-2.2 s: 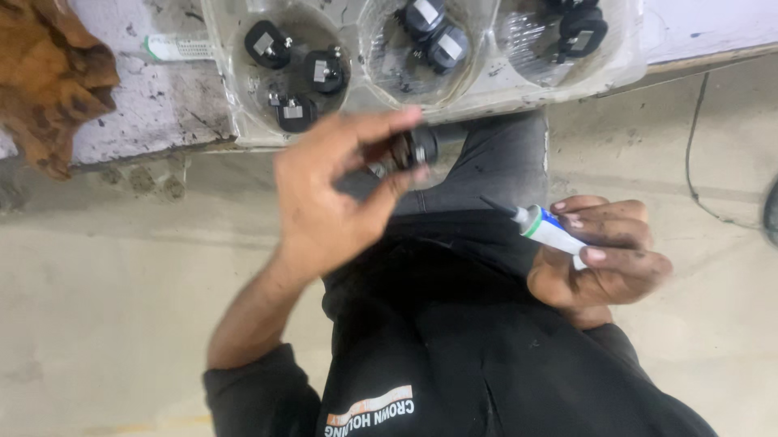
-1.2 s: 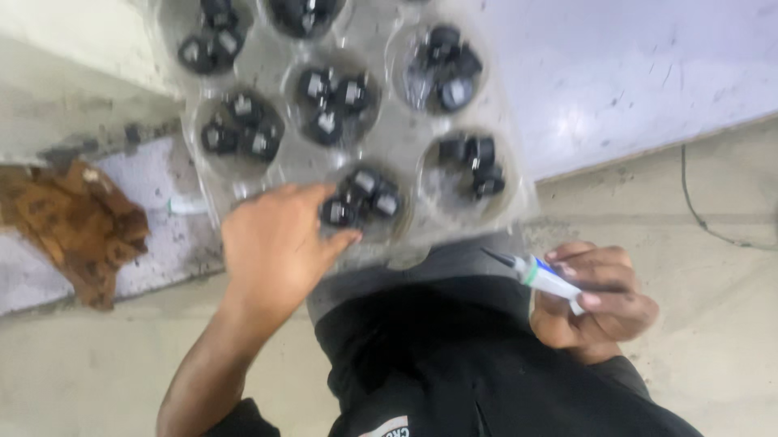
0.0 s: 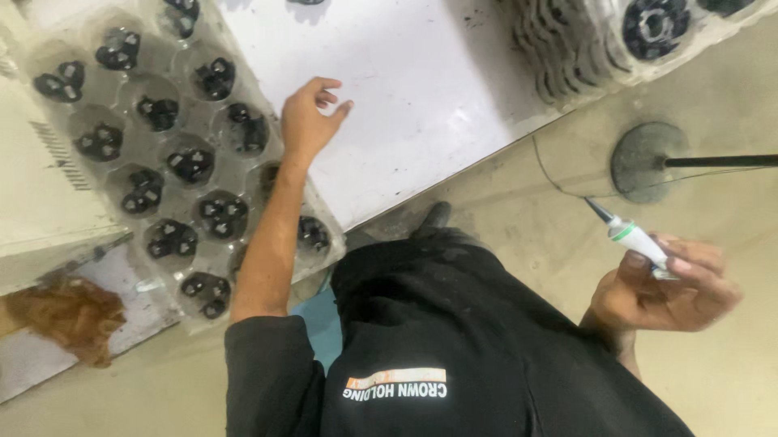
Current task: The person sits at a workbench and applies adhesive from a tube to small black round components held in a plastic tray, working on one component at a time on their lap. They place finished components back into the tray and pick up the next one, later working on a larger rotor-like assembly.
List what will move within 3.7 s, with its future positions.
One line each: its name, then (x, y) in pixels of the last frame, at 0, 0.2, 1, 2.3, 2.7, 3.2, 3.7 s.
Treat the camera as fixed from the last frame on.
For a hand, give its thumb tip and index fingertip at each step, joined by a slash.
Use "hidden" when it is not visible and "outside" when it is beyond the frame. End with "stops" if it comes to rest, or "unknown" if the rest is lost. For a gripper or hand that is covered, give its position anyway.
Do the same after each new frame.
adhesive tube: (635, 240) (655, 202) (636, 41) outside outside outside outside
black stator ring: (308, 1) (308, 1) (384, 9) outside outside outside outside
black stator ring: hidden hidden (393, 3) (435, 15) stops
left hand: (351, 104)/(337, 85) (337, 31)/(319, 3) (402, 21)/(385, 0) outside outside outside outside
right hand: (639, 241)/(675, 256) (659, 207)/(701, 215) (643, 50)/(686, 39) (757, 51)/outside (751, 56)/outside (756, 41)/outside (753, 32)/outside

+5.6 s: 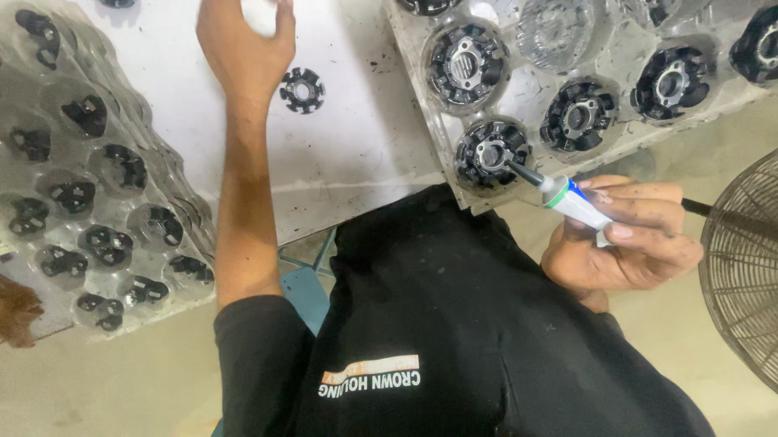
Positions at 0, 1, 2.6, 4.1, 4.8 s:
adhesive tube: (574, 203) (480, 219) (494, 231) (626, 217) (558, 220)
black stator ring: (301, 90) (291, 172) (384, 163) hidden (557, 30)
right hand: (575, 210)/(624, 220) (487, 230)/(534, 225) (475, 252)/(525, 260) (593, 254)/(664, 248) (565, 213)/(594, 243)

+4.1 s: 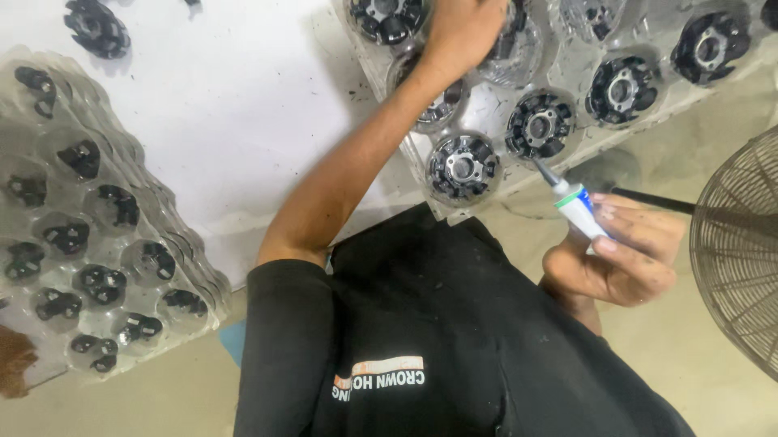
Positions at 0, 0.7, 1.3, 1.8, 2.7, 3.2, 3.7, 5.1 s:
adhesive tube: (579, 211) (520, 220) (383, 221) (331, 224) (458, 249) (496, 280) (519, 275) (528, 256)
black stator ring: (96, 25) (96, 25) (52, 22) (79, 39) (269, 205) (375, 284) (459, 269) (434, 216)
black stator ring: (105, 38) (105, 38) (67, 30) (96, 49) (281, 151) stops
right hand: (554, 250)/(615, 237) (526, 213)/(553, 239) (387, 216)/(406, 230) (334, 222)/(349, 235) (459, 251)/(498, 257) (497, 293)/(535, 291) (508, 295)/(545, 300) (500, 270)/(561, 276)

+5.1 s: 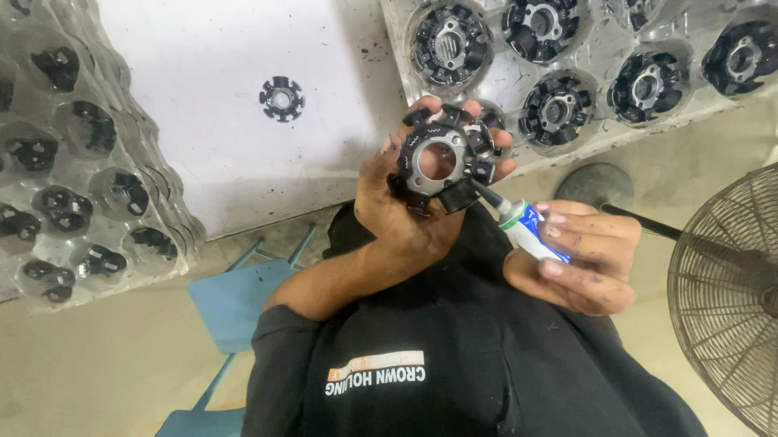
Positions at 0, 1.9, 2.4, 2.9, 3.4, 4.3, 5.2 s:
adhesive tube: (528, 232) (549, 179) (457, 195) (508, 199) (553, 204) (561, 215) (560, 215)
black stator ring: (281, 98) (281, 98) (279, 96) (326, 104) (396, 89) (487, 149) (504, 143)
right hand: (494, 244)/(560, 255) (545, 175)/(586, 195) (463, 200)/(490, 215) (506, 198)/(546, 222) (543, 212)/(602, 214) (535, 241)/(597, 240) (535, 236)/(582, 239)

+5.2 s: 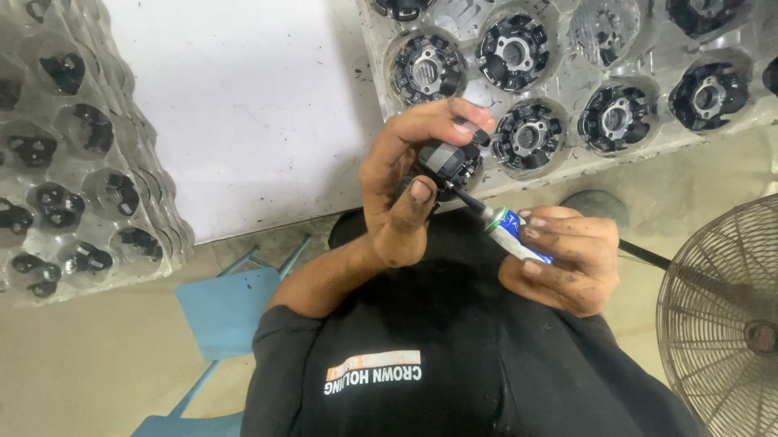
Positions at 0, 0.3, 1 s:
adhesive tube: (512, 234) (513, 230) (513, 205)
black stator ring: (447, 163) (442, 148) (438, 132)
left hand: (424, 180)/(458, 138) (406, 159)/(445, 125) (389, 119)/(441, 104)
right hand: (491, 254)/(528, 259) (493, 249)/(530, 253) (489, 234)/(530, 233)

